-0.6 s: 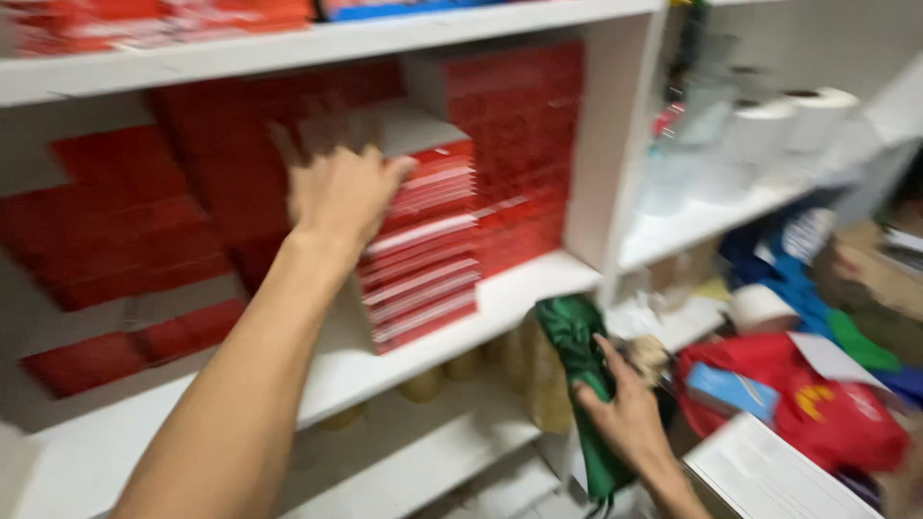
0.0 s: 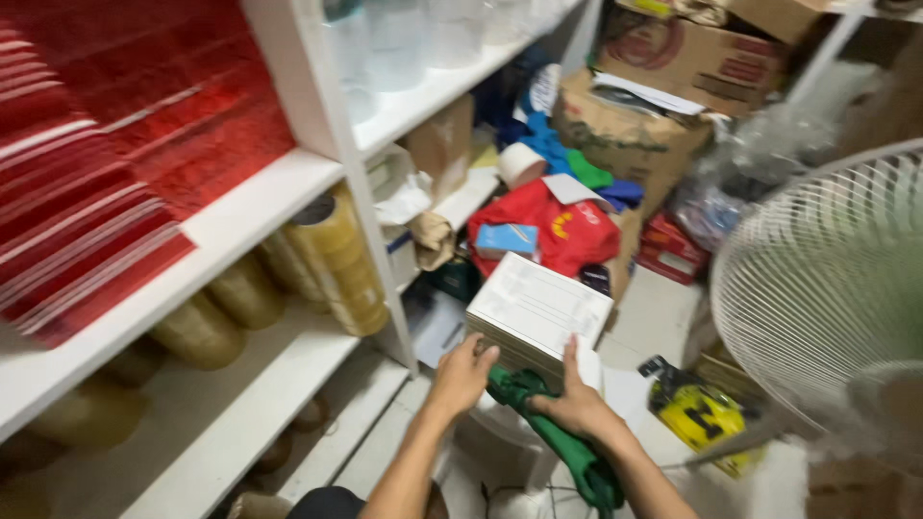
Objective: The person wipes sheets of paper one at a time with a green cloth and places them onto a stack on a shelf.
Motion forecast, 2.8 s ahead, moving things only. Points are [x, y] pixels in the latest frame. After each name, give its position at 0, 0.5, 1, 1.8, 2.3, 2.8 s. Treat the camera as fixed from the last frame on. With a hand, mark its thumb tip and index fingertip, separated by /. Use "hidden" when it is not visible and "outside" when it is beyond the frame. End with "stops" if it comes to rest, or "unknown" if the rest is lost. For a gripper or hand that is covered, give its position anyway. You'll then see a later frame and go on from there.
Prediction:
green cloth: [565, 440] [532, 476] [518, 484] [512, 497] [321, 505] outside
white printed form booklet: [538, 304] [520, 312] [515, 315] [477, 286] [87, 380] outside
left hand: [494, 350]/[483, 336] [522, 348]/[523, 366] [505, 354]/[491, 345] [446, 308]/[448, 295] outside outside
right hand: [531, 403]/[576, 336] [507, 437]/[523, 365] [493, 451]/[509, 369] [472, 458]/[505, 365] [279, 497]/[288, 388] outside

